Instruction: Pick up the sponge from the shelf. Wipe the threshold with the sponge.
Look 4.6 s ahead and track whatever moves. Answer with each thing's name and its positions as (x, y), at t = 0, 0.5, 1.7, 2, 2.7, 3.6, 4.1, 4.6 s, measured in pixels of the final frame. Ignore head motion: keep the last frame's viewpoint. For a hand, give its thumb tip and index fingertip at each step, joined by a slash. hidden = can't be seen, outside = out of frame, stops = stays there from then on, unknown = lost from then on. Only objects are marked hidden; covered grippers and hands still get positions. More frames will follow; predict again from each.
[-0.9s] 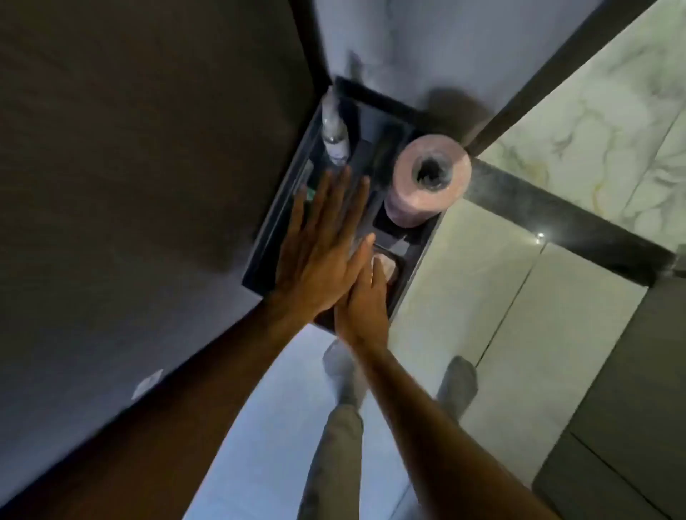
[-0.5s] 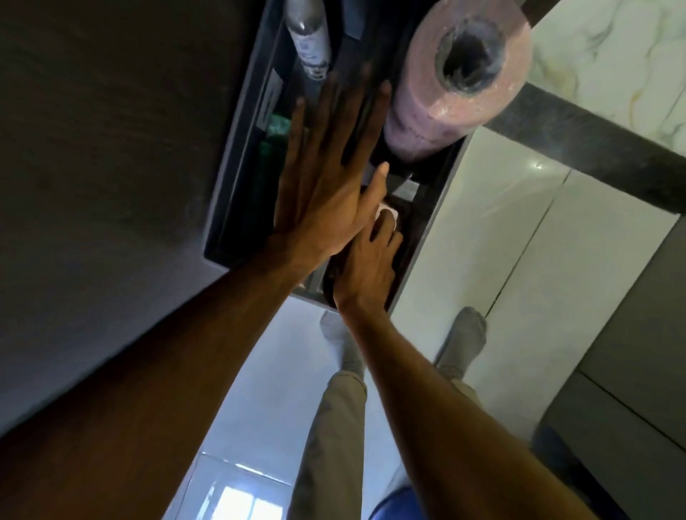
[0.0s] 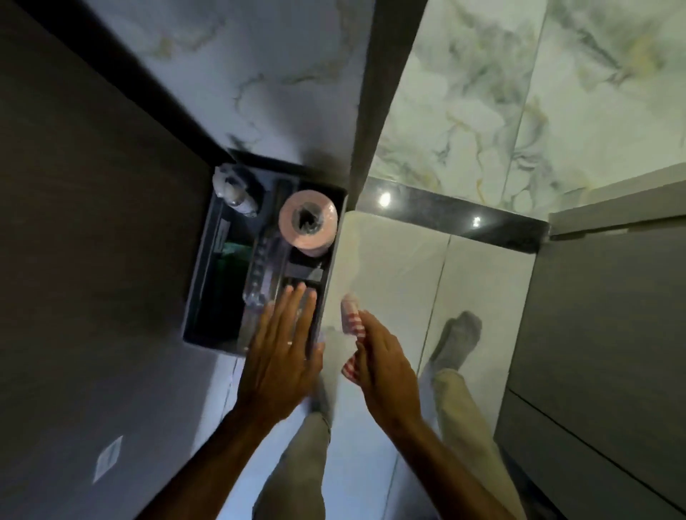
pink and white striped sponge: (353, 335) (464, 252) (411, 191) (405, 230) (487, 240) (505, 245) (508, 253) (482, 248)
left hand: (320, 335)/(304, 291) (440, 286)/(412, 284) (384, 253)/(370, 235) (385, 253)/(372, 235) (386, 251)/(377, 232) (426, 255)/(427, 233) stops
right hand: (344, 342)/(355, 317) (466, 250)/(466, 239) (395, 193)/(404, 175) (399, 243)/(394, 225) (470, 233)/(489, 229) (491, 253)/(506, 236) (493, 258)/(510, 246) (470, 256)/(485, 242)

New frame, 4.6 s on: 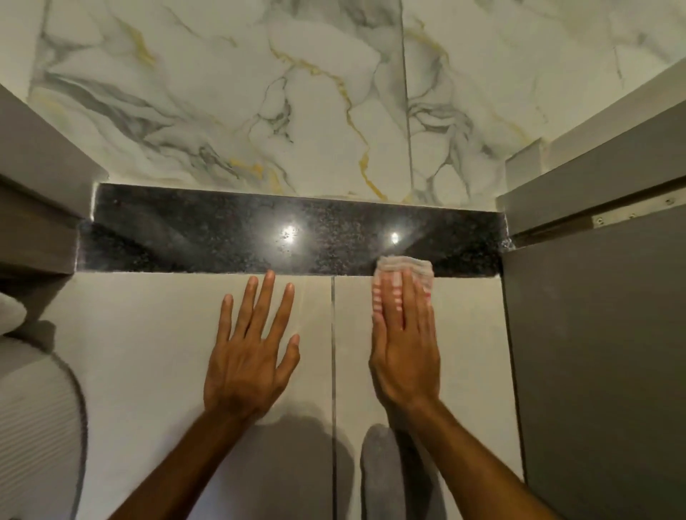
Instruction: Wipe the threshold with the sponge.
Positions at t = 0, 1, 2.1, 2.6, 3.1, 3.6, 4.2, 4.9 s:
pink and white striped sponge: (403, 289) (236, 231) (148, 227) (258, 221) (288, 215) (450, 250) (475, 239) hidden
left hand: (294, 335)/(284, 285) (219, 353)/(194, 314) (173, 377)/(131, 343) (177, 374)/(135, 337) (179, 373)/(137, 334) (254, 354)/(231, 306) (247, 351)/(222, 305) unknown
right hand: (382, 314)/(403, 276) (213, 262)/(222, 213) (129, 264)/(131, 211) (215, 242)/(242, 201) (258, 238)/(277, 196) (424, 262)/(453, 236) (451, 242)/(479, 222) unknown

